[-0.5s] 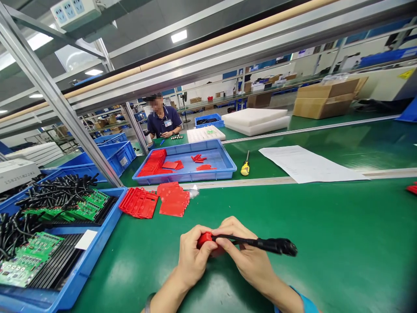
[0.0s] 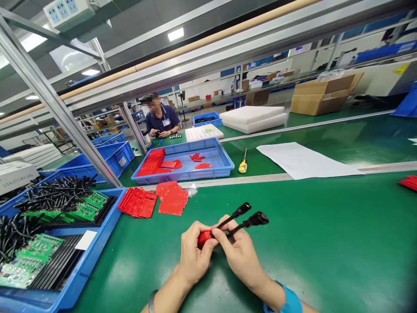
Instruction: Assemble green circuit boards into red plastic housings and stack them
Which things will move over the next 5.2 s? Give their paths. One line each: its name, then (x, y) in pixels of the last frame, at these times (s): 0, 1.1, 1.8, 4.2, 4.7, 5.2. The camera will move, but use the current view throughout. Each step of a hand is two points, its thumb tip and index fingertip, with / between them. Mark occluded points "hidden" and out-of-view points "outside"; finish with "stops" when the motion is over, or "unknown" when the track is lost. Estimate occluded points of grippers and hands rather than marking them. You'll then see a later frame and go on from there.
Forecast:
red plastic housing with two black cables: (207, 237) (201, 241) (205, 224) hidden hidden hidden
left hand: (215, 239)/(214, 237) (197, 238)/(199, 239) (197, 232)/(176, 199) (97, 222)/(94, 209) (46, 234)/(40, 229) (113, 216)/(108, 216)
right hand: (214, 228)/(215, 235) (206, 244)/(208, 240) (216, 227)/(206, 224) unknown

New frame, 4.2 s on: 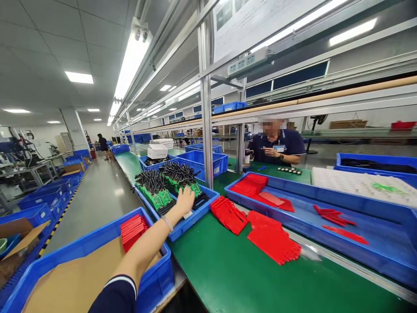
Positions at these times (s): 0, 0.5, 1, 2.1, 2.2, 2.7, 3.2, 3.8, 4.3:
green circuit board with black cables: hidden hidden (250, 205) (347, 310) (347, 311) outside outside (328, 299) (302, 273)
green circuit board with black cables: hidden hidden (262, 224) outside outside outside outside outside (341, 310)
left hand: (197, 203)/(197, 193) (172, 190)/(171, 185) (228, 209)/(223, 207) outside outside outside outside outside (322, 295)/(318, 301)

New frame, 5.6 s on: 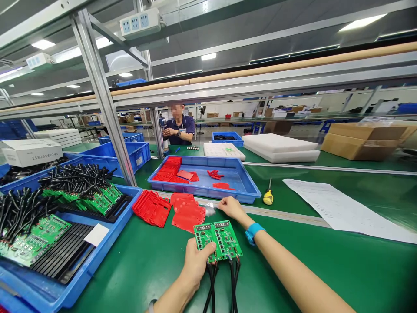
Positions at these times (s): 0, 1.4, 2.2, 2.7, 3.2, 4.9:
green circuit board with black cables: (206, 241) (138, 255) (141, 252) stops
green circuit board with black cables: (227, 239) (247, 235) (263, 233) (241, 245) (226, 257) (209, 248)
left hand: (218, 240)/(217, 247) (144, 239)/(139, 232) unknown
right hand: (215, 201)/(219, 205) (251, 251)/(241, 237) (278, 235)/(258, 245) (247, 273)/(241, 241) (235, 283)/(225, 253) (215, 279)/(231, 298)

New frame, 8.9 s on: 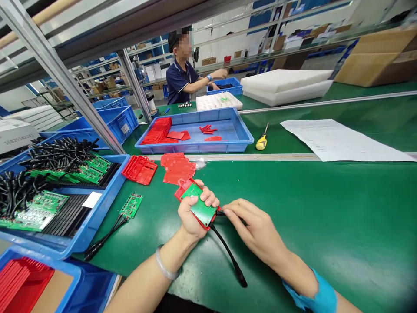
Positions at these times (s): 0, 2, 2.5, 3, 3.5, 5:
green circuit board with black cables: (199, 204) (215, 189) (214, 190) (223, 192) (230, 189) (205, 184)
red plastic housing shell: (198, 204) (215, 187) (214, 188) (222, 191) (230, 188) (205, 183)
right hand: (229, 212)/(222, 214) (215, 201)/(218, 215) (218, 210)/(219, 220) (227, 203)/(220, 197) (230, 200)/(225, 195) (224, 184)/(219, 182)

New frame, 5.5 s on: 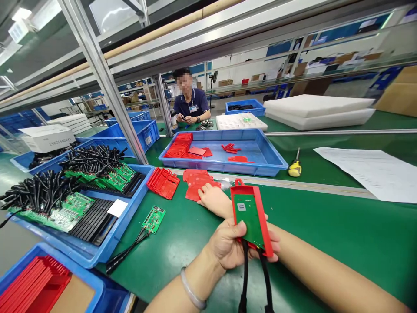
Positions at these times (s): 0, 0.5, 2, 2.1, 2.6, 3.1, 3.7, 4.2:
green circuit board with black cables: (248, 219) (262, 224) hidden hidden hidden hidden hidden hidden
red plastic housing shell: (250, 218) (262, 223) (267, 228) (270, 229) (280, 236) (290, 266) (266, 241) (265, 242)
flat red plastic cover: (199, 191) (284, 184) (267, 229) (270, 231) (280, 238) (290, 270) (266, 247) (265, 247)
left hand: (243, 224)/(262, 218) (266, 228)/(270, 225) (266, 230)/(269, 225) (266, 231)/(269, 225) (277, 242)/(281, 228) (299, 280)/(318, 277) (263, 231)/(260, 232) (268, 239)/(263, 238)
right hand: (197, 199)/(198, 199) (289, 189)/(283, 180) (280, 229)/(278, 209) (281, 227)/(275, 210) (285, 228)/(271, 222) (272, 235)/(272, 248) (279, 252)/(275, 237) (275, 252)/(276, 246)

